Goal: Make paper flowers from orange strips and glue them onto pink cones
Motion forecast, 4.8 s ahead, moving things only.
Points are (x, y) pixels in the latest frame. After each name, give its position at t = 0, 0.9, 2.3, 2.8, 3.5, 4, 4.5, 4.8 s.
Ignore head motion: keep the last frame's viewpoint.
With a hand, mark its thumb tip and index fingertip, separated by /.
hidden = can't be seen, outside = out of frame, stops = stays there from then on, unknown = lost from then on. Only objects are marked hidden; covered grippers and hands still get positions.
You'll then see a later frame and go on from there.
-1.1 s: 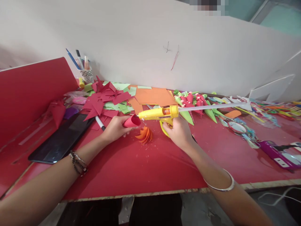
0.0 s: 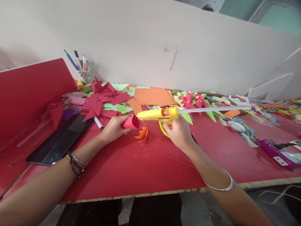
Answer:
yellow hot glue gun: (160, 114) (160, 118) (158, 119) (157, 119) (160, 118) stops
left hand: (134, 129)/(134, 123) (135, 130)/(133, 127) (129, 124)/(130, 122) (127, 122)/(130, 120) (132, 125)/(129, 122) (130, 124)/(132, 120) stops

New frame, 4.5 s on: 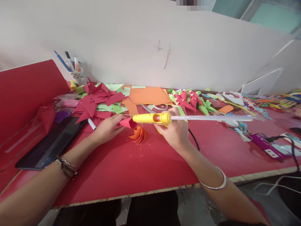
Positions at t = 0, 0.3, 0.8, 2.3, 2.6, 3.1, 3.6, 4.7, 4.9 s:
pink paper cone: (127, 123) (127, 123) (126, 121) (124, 119) (125, 118) (127, 122) (126, 120) (122, 117) (122, 117)
left hand: (124, 125)/(126, 124) (124, 124)/(123, 123) (122, 123)/(122, 122) (120, 122)/(120, 120) (121, 122)/(121, 119) (125, 125)/(125, 122) (123, 123)/(122, 120) (113, 120)/(113, 122) (114, 119)/(113, 122)

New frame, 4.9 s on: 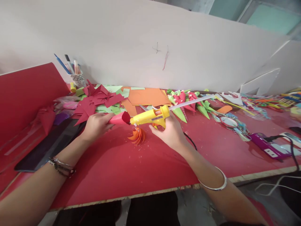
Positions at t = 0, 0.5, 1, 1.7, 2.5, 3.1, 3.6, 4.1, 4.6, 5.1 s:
yellow hot glue gun: (152, 116) (156, 119) (153, 119) (155, 117) (197, 106) (209, 129) (211, 130) stops
pink paper cone: (121, 119) (121, 126) (121, 123) (122, 121) (120, 117) (120, 117) (120, 115) (120, 116) (118, 114) (116, 114)
orange paper flower: (137, 137) (137, 137) (137, 137) (137, 137) (137, 137) (137, 137) (137, 137) (137, 137) (136, 135) (141, 131)
left hand: (113, 121)/(112, 124) (117, 121)/(116, 121) (117, 123)/(115, 118) (117, 122)/(112, 126) (118, 125)/(111, 133) (121, 125)/(112, 134) (122, 124)/(116, 133) (124, 123)/(118, 132) (125, 122)/(120, 126) (123, 119)/(121, 127)
right hand: (153, 125)/(156, 114) (154, 124)/(159, 117) (159, 125)/(158, 115) (158, 121)/(160, 113) (188, 114)/(196, 104) (205, 134)/(209, 131) (212, 145)/(219, 140) (148, 148)/(142, 123) (135, 143)/(130, 131) (139, 135)/(138, 130)

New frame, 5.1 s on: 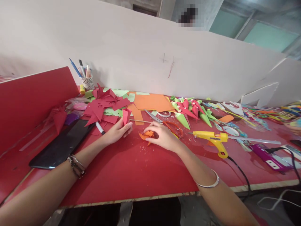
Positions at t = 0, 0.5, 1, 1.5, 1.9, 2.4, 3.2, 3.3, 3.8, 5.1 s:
pink paper cone: (126, 117) (129, 118) (130, 119) (130, 119) (129, 118) (127, 117) (131, 118) (131, 119) (132, 120) (136, 123)
orange paper flower: (147, 135) (144, 132) (142, 132) (142, 131) (143, 132) (145, 132) (143, 131) (143, 131) (142, 132) (145, 131)
left hand: (132, 123)/(129, 130) (134, 125)/(132, 129) (136, 127)/(134, 130) (137, 127)/(135, 129) (136, 126)/(134, 128) (134, 124)/(132, 127) (137, 126)/(134, 130) (137, 127)/(134, 131) (137, 127)/(134, 132) (140, 132)/(140, 133)
right hand: (146, 139)/(145, 134) (146, 133)/(144, 131) (143, 139)/(143, 131) (143, 141)/(142, 128) (142, 138)/(140, 129) (144, 135)/(141, 132) (143, 134)/(140, 130) (142, 134)/(139, 130) (141, 138)/(138, 129) (142, 134)/(140, 128)

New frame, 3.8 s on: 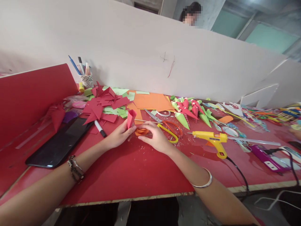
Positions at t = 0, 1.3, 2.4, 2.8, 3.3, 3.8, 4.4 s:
pink paper cone: (131, 119) (135, 122) (135, 122) (135, 121) (135, 121) (137, 127) (137, 129)
orange paper flower: (142, 131) (144, 130) (144, 128) (144, 127) (152, 117) (152, 117) (147, 122)
left hand: (136, 127)/(133, 131) (139, 131)/(139, 132) (138, 131)/(137, 134) (138, 130)/(137, 133) (137, 130)/(135, 133) (139, 133)/(138, 133) (140, 135)/(140, 132)
right hand: (139, 137)/(137, 128) (141, 134)/(139, 127) (142, 134)/(139, 126) (143, 132)/(141, 125) (151, 122)/(153, 115) (155, 120)/(155, 113) (148, 124)/(148, 118)

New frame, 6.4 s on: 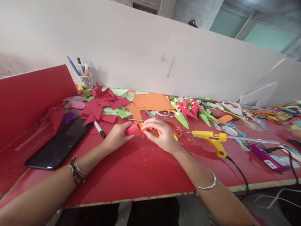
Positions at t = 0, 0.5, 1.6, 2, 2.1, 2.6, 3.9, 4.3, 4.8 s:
pink paper cone: (133, 129) (133, 131) (133, 134) (131, 134) (130, 132) (134, 140) (147, 132) (146, 129) (146, 128)
orange paper flower: (142, 127) (145, 128) (142, 131) (139, 130) (136, 126) (139, 143) (139, 126) stops
left hand: (138, 134)/(135, 130) (139, 136)/(137, 132) (142, 144)/(134, 146) (141, 142)/(139, 139) (141, 140)/(137, 139) (144, 146)/(143, 144) (134, 126)/(136, 123) (132, 123)/(134, 121) (132, 124)/(135, 124)
right hand: (147, 132)/(141, 130) (147, 133)/(141, 129) (143, 136)/(140, 130) (144, 136)/(145, 118) (141, 140)/(143, 118) (132, 149)/(129, 132) (142, 137)/(140, 122) (144, 131)/(139, 123) (145, 131)/(141, 122)

